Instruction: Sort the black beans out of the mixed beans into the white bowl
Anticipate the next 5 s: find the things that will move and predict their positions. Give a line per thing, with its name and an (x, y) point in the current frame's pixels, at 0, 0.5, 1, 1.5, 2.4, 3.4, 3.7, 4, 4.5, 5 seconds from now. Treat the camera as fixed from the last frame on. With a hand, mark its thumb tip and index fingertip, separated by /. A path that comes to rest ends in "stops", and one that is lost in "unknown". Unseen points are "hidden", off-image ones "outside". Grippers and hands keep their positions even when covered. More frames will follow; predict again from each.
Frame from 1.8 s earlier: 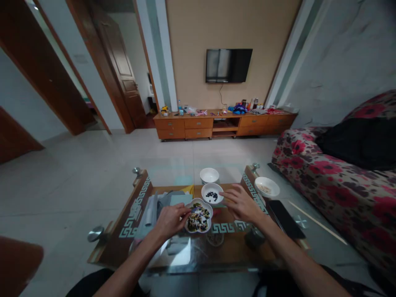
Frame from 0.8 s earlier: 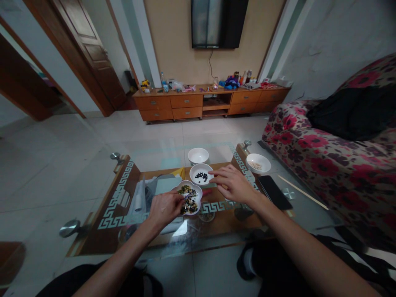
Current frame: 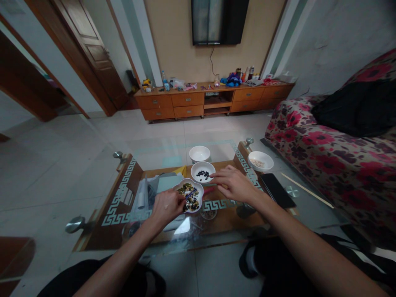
purple tweezers: (190, 196) (190, 196) (191, 192) (193, 194) (193, 181) (180, 196) stops
left hand: (183, 200)/(180, 206) (184, 202)/(182, 209) (189, 189)/(189, 191) (188, 199)/(188, 203) (188, 188)/(189, 190) (177, 197)/(174, 203) stops
right hand: (217, 184)/(209, 185) (216, 187)/(208, 187) (219, 183)/(209, 184) (220, 183)/(211, 185) (219, 187)/(210, 190) (216, 195)/(209, 198) (199, 269)/(199, 261) (199, 286)/(201, 275) (199, 273)/(200, 265) (199, 270)/(200, 264)

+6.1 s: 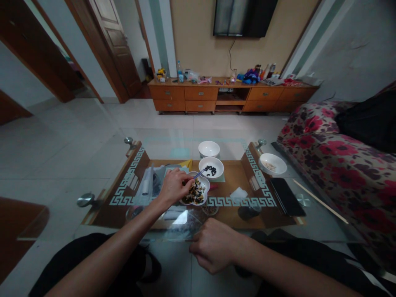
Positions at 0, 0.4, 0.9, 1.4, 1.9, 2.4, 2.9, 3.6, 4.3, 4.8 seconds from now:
purple tweezers: (196, 176) (183, 186) (183, 189) (185, 188) (187, 183) stops
left hand: (193, 179)/(193, 181) (179, 190)/(177, 195) (179, 191)/(174, 198) (180, 190)/(176, 197) (184, 186)/(181, 191) stops

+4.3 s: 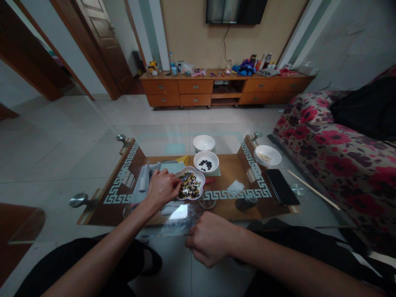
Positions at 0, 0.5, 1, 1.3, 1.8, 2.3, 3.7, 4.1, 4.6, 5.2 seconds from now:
purple tweezers: (184, 179) (184, 179) (183, 180) (183, 181) (184, 182) (191, 172) hidden (176, 178) (174, 185) (175, 187)
left hand: (181, 182)/(179, 187) (181, 182)/(177, 187) (181, 182)/(177, 188) (181, 183)/(176, 190) (180, 183)/(176, 189) (189, 174)/(188, 176) unknown
right hand: (194, 253)/(196, 247) (195, 254)/(197, 248) (195, 253)/(197, 248) (195, 253)/(197, 248) (195, 253)/(197, 247) (195, 255)/(197, 248) (283, 166)/(240, 149) (282, 171)/(255, 160) (270, 178)/(257, 173) (263, 176)/(250, 170)

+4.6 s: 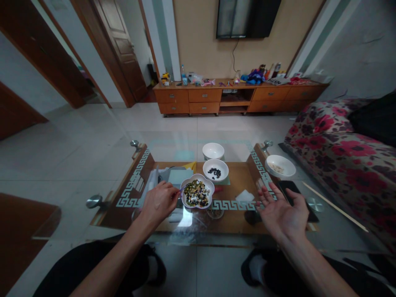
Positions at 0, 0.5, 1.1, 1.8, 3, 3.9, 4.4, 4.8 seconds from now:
purple tweezers: (184, 191) (185, 193) (187, 195) (187, 193) (204, 176) (178, 169) (176, 169) (172, 171)
flower-shaped dish of mixed beans: (197, 192) (197, 192) (197, 192) (197, 192) (197, 192) (197, 191) (188, 196) (186, 196)
left hand: (177, 193)/(176, 197) (180, 194)/(177, 200) (182, 195)/(179, 201) (182, 193)/(180, 198) (197, 182)/(198, 184) (173, 173)/(173, 175) (168, 174)/(170, 175) (164, 176)/(166, 176)
right hand: (285, 190)/(270, 184) (276, 188)/(263, 181) (273, 187)/(262, 182) (269, 189)/(259, 184) (265, 190)/(257, 185) (211, 210)/(204, 208) (206, 205)/(200, 207) (207, 205)/(197, 208)

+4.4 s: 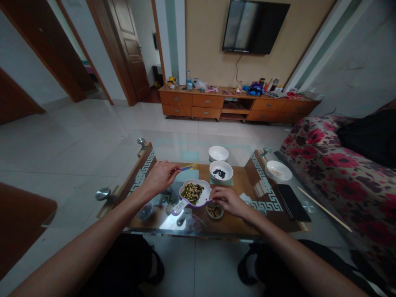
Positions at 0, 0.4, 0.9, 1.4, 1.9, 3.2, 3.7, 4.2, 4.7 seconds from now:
purple tweezers: (186, 167) (182, 169) (181, 182) (189, 190) (191, 193) (193, 187) (208, 174) (209, 172) (204, 177)
flower-shaped dish of mixed beans: (195, 193) (193, 194) (193, 192) (195, 190) (196, 191) (196, 191) (196, 191) (196, 192) (203, 190)
left hand: (179, 171)/(179, 172) (175, 173)/(176, 174) (179, 183)/(182, 184) (184, 192)/(184, 194) (187, 196)/(181, 202) (191, 189)/(190, 189) (204, 178)/(202, 181) (206, 176)/(206, 176) (200, 180)/(199, 179)
right hand: (213, 202)/(207, 204) (213, 203)/(205, 204) (210, 207)/(199, 206) (202, 228)/(193, 219) (194, 283)/(196, 279) (195, 276)/(199, 273) (196, 271)/(200, 268) (207, 210)/(201, 204) (217, 205)/(213, 203)

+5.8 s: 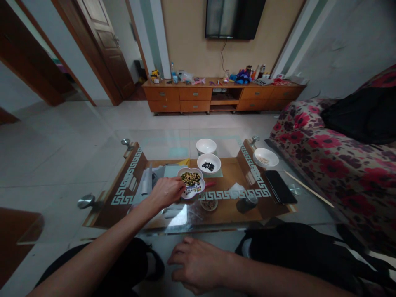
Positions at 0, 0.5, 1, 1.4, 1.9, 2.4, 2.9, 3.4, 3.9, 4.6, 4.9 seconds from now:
purple tweezers: (189, 187) (188, 185) (189, 187) (189, 185) (196, 168) (187, 178) (187, 182) (188, 181) (190, 182) (190, 180) (193, 172)
left hand: (184, 187)/(180, 192) (182, 185)/(183, 187) (185, 186)/(183, 188) (184, 186)/(182, 190) (191, 170)/(191, 172) (184, 177)/(183, 179) (181, 184)/(180, 188) (183, 184)/(180, 189) (185, 184)/(182, 189) (186, 183)/(184, 189) (187, 175)/(189, 176)
right hand: (180, 285)/(179, 278) (181, 275)/(183, 269) (183, 277)/(184, 269) (183, 276)/(186, 270) (184, 275)/(187, 269) (184, 274)/(186, 267) (185, 273)/(186, 267) (186, 273)/(189, 268) stops

